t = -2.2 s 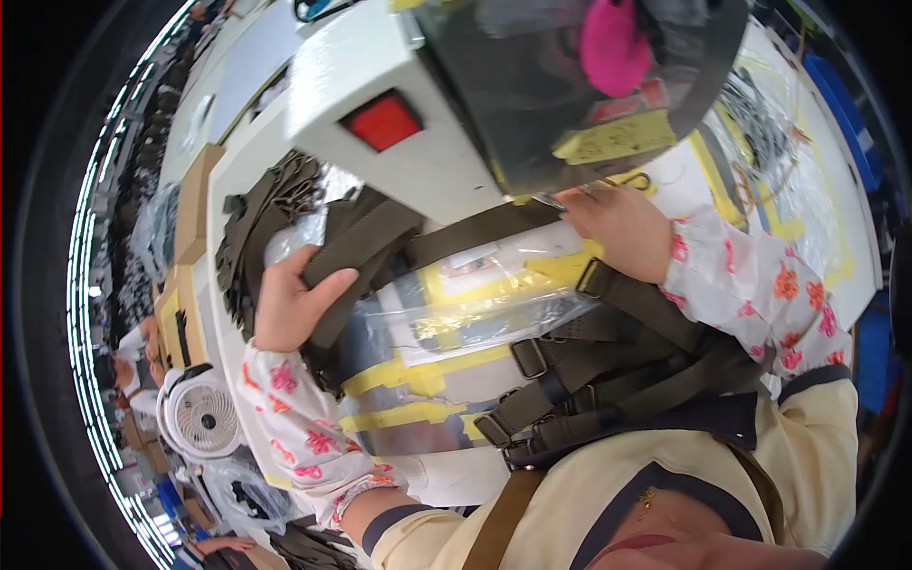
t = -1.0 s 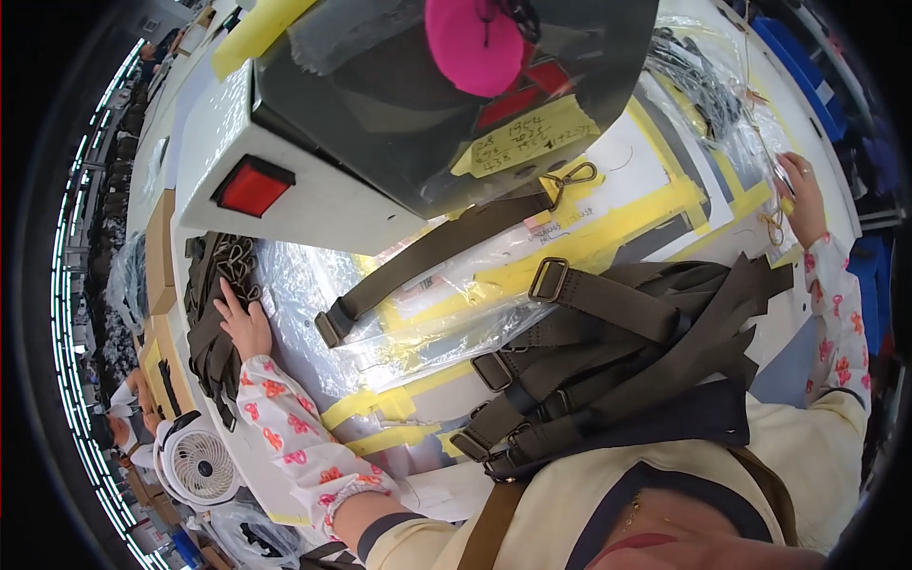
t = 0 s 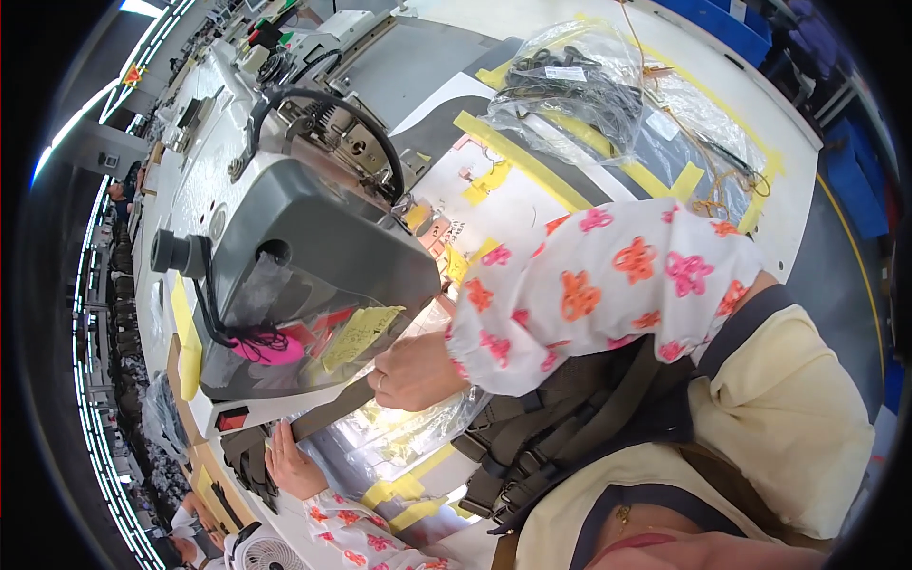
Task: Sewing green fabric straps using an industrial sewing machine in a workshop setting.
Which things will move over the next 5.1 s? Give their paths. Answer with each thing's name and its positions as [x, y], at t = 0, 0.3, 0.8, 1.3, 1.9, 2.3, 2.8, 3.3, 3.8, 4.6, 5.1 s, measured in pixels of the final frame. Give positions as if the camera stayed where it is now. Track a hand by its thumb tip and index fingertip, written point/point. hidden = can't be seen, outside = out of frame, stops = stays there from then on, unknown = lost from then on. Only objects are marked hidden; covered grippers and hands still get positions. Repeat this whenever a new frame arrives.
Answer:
olive green buckled strap: [342, 403] [326, 410] [295, 422] stops
olive green buckled strap: [555, 362] [555, 362] [555, 362] [555, 362] [555, 362] [542, 382] [451, 373] [403, 403] [396, 403] [405, 406] [417, 407]
clear plastic bag of metal hooks: [570, 88] [570, 88] [559, 93] [545, 87] [520, 101] stops
metal snap hook: hidden hidden hidden hidden hidden hidden hidden [531, 167] [477, 287] hidden hidden
left hand: [292, 445]/[285, 421] [287, 438]/[275, 411] [525, 300]/[535, 255] [557, 251]/[563, 192] [499, 381]/[500, 339] [520, 391]/[506, 374] [344, 451]/[340, 456] [483, 345]/[463, 321] [453, 323]/[447, 328] [467, 320]/[455, 321] [471, 333]/[463, 298]
right hand: [404, 387]/[395, 377] [500, 331]/[481, 317] [548, 36]/[548, 26] outside [562, 178]/[553, 173] [570, 391]/[542, 364] [543, 298]/[525, 290] [539, 162]/[533, 150] [490, 296]/[461, 279] [470, 293]/[495, 310] [474, 298]/[492, 321]

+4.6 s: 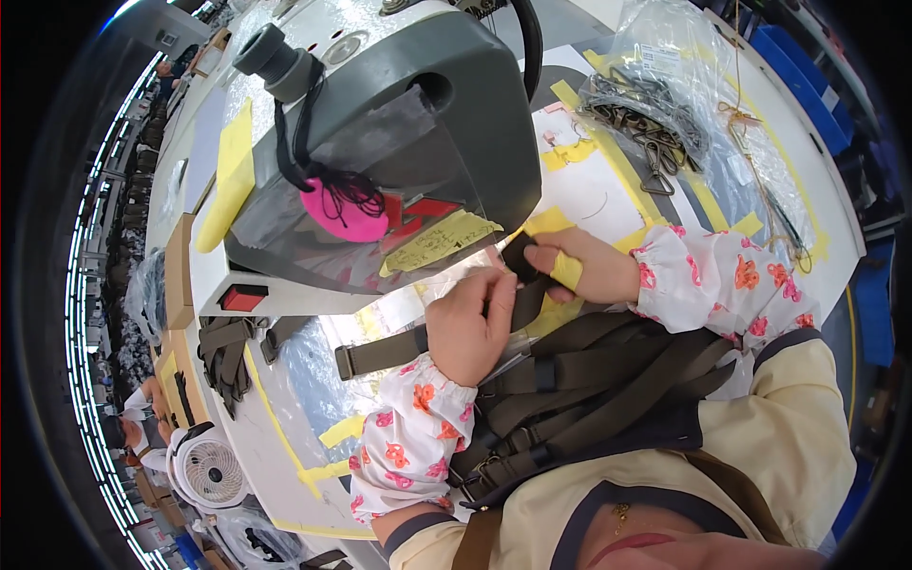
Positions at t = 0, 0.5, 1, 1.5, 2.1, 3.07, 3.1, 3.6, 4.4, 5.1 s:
olive green buckled strap: [416, 343] [426, 349] [417, 352] [464, 321] [464, 302] [455, 284] [450, 287] [432, 296] [400, 307] [387, 311]
metal snap hook: hidden hidden [556, 314] [562, 291] [555, 267] hidden hidden hidden hidden hidden
left hand: [514, 277]/[500, 273] [508, 292]/[515, 255] [514, 278]/[510, 282] [578, 343]/[587, 322] [489, 279]/[494, 245] [507, 284]/[509, 260] [505, 285]/[508, 261] [502, 302]/[510, 273] [485, 280]/[499, 258] [481, 278]/[488, 254]
right hand: [524, 252]/[540, 278] [525, 258]/[533, 287] [527, 271]/[534, 282] [516, 233]/[519, 252] [517, 235]/[519, 238] [541, 248]/[527, 229] [540, 249]/[527, 230] [538, 268]/[522, 252] [539, 267]/[527, 261] [541, 263]/[531, 257]

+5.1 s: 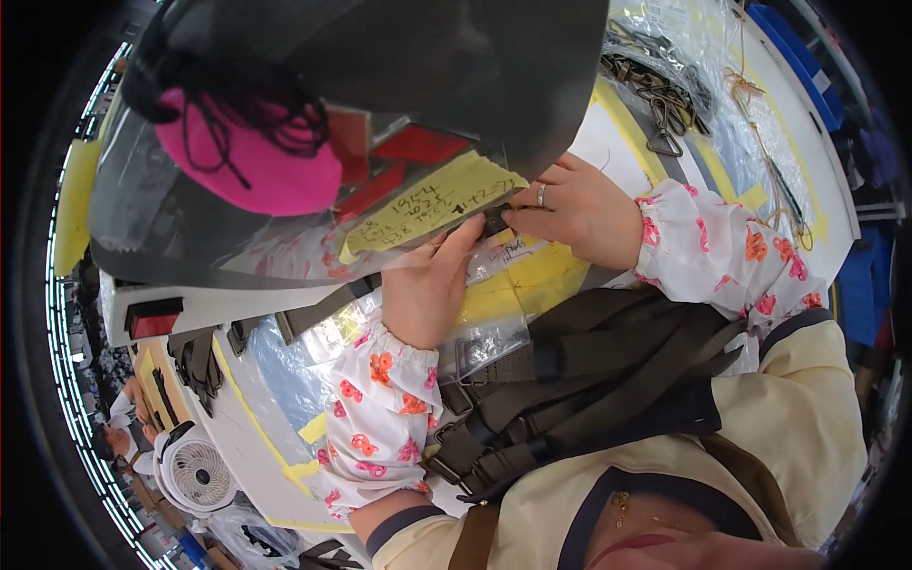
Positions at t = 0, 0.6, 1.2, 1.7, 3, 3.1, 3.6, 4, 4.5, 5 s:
olive green buckled strap: [359, 289] [373, 282] [379, 272] [301, 303] hidden hidden [357, 301] [316, 324] [283, 322] [406, 275]
left hand: [466, 246]/[472, 218] [444, 254]/[479, 221] [458, 253]/[477, 224] [458, 245]/[467, 224] [433, 228]/[447, 204] [426, 244]/[439, 219] [470, 254]/[475, 245] [458, 242]/[473, 224] [437, 222]/[449, 206] [320, 299]/[314, 274]
right hand: [534, 227]/[523, 221] [545, 231]/[520, 228] [539, 230]/[515, 222] [538, 222]/[511, 214] [530, 198]/[502, 187] [530, 202]/[499, 188] [538, 224]/[525, 221] [543, 216]/[520, 215] [537, 186]/[500, 185] [535, 198]/[529, 195]

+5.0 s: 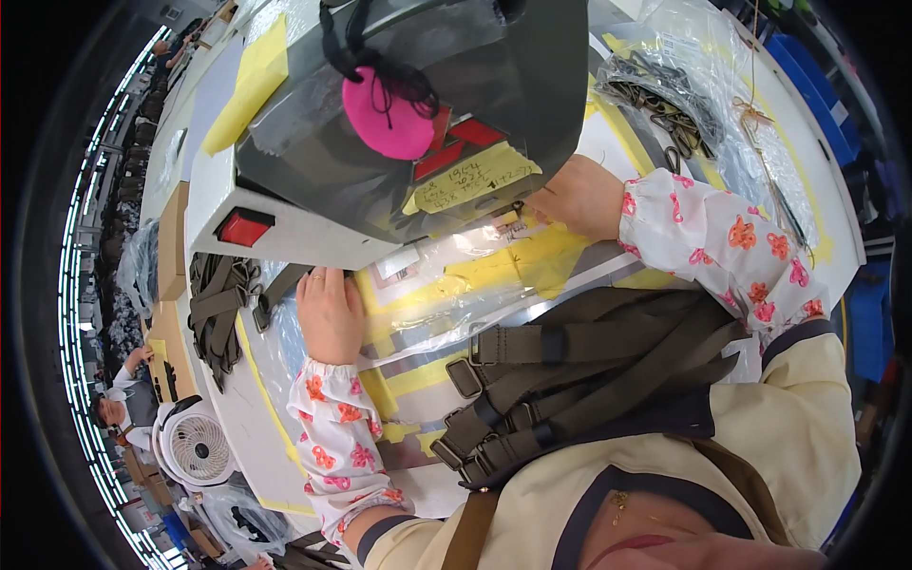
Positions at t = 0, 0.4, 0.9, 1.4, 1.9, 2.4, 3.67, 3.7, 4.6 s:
olive green buckled strap: [285, 282] [218, 305] [214, 301] [214, 301] hidden hidden hidden hidden hidden
olive green buckled strap: [428, 238] [340, 281] [282, 287] stops
olive green buckled strap: [601, 342] [601, 342] [550, 348] [461, 304] [455, 281] [412, 300] [410, 303] [409, 303] [431, 310]
metal snap hook: [673, 160] [673, 160] [673, 160] [673, 160] [673, 160] [687, 181] hidden hidden hidden
left hand: [346, 281]/[344, 257] [248, 313]/[247, 293] [521, 372]/[524, 324] [356, 342]/[347, 336] [363, 251]/[362, 232] [528, 304]/[523, 261] [525, 261]/[508, 256] [529, 261]/[513, 257] [518, 262]/[519, 216]
right hand: [546, 207]/[540, 202] [430, 297]/[421, 287] [583, 371]/[580, 334] [565, 295]/[566, 286] [543, 271]/[534, 264] [687, 200]/[700, 176] [520, 246]/[534, 258] [520, 247]/[534, 262] [536, 224]/[537, 251]

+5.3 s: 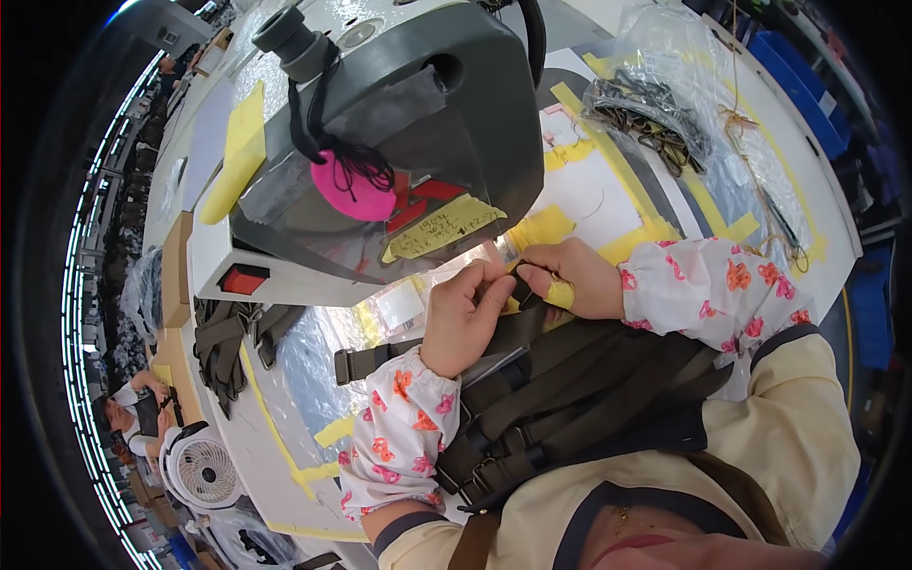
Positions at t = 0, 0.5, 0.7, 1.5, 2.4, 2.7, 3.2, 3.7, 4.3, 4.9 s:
olive green buckled strap: [410, 351] [472, 306] [470, 319] [458, 285] [411, 297] [398, 294] [391, 310] [384, 302] [325, 315] [329, 327]
metal snap hook: hidden [579, 288] [578, 299] [544, 231] hidden hidden hidden hidden hidden hidden
left hand: [506, 281]/[502, 282] [542, 326]/[546, 305] [494, 285]/[491, 261] [492, 288]/[505, 256] [492, 277]/[497, 252] [488, 277]/[500, 253] [481, 281]/[493, 257] [472, 279]/[486, 256] [452, 256]/[466, 243] [470, 270]/[483, 246]
right hand: [522, 269]/[533, 287] [517, 225]/[509, 251] [514, 252]/[508, 277] [541, 246]/[517, 229] [538, 264]/[518, 247] [537, 261]/[521, 249] [535, 266]/[528, 260] [533, 256]/[525, 254] [528, 230]/[519, 228] [535, 253]/[516, 243]

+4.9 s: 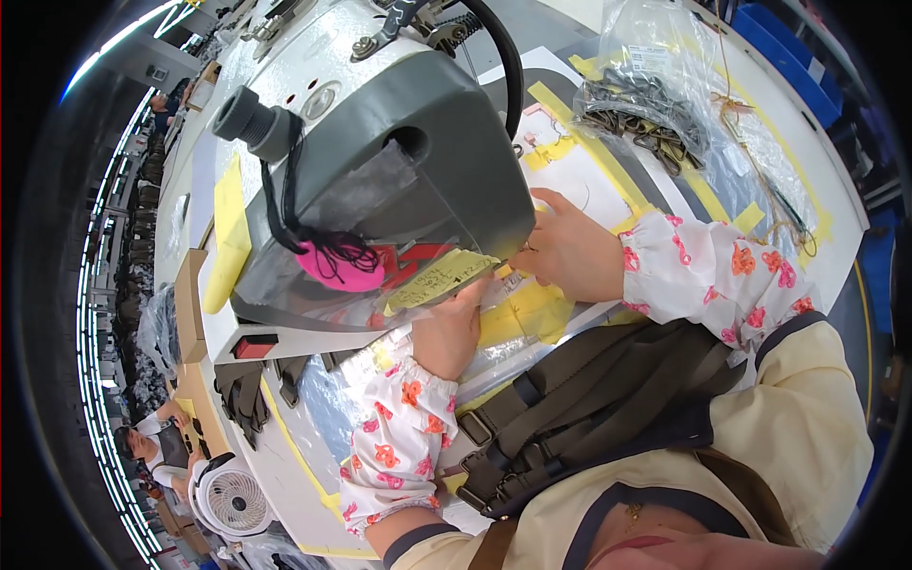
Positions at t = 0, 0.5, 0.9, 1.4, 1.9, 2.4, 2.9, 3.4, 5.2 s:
olive green buckled strap: [292, 370] [292, 370] [292, 370] [292, 370] [292, 370] [246, 364] hidden hidden hidden
olive green buckled strap: [342, 356] [391, 328] [346, 347] [330, 349] [412, 314] [327, 338] [299, 362] stops
olive green buckled strap: [570, 358] [570, 358] [570, 358] [570, 358] [570, 358] [570, 358] [554, 380] [407, 345] [411, 372]
metal snap hook: hidden hidden hidden hidden hidden hidden hidden [620, 129] [516, 285]
left hand: [477, 288]/[486, 263] [487, 299]/[493, 288] [473, 282]/[485, 267] [466, 277]/[479, 259] [337, 358]/[333, 337] [275, 358]/[271, 335] [490, 430]/[482, 407] [323, 402]/[321, 391] [496, 311]/[488, 315]
right hand: [538, 266]/[519, 258] [540, 271]/[530, 271] [547, 259]/[529, 259] [535, 250]/[513, 246] [539, 258]/[527, 248] [455, 337]/[444, 320] [577, 381]/[576, 341] [637, 157]/[641, 148] [532, 290]/[512, 263]

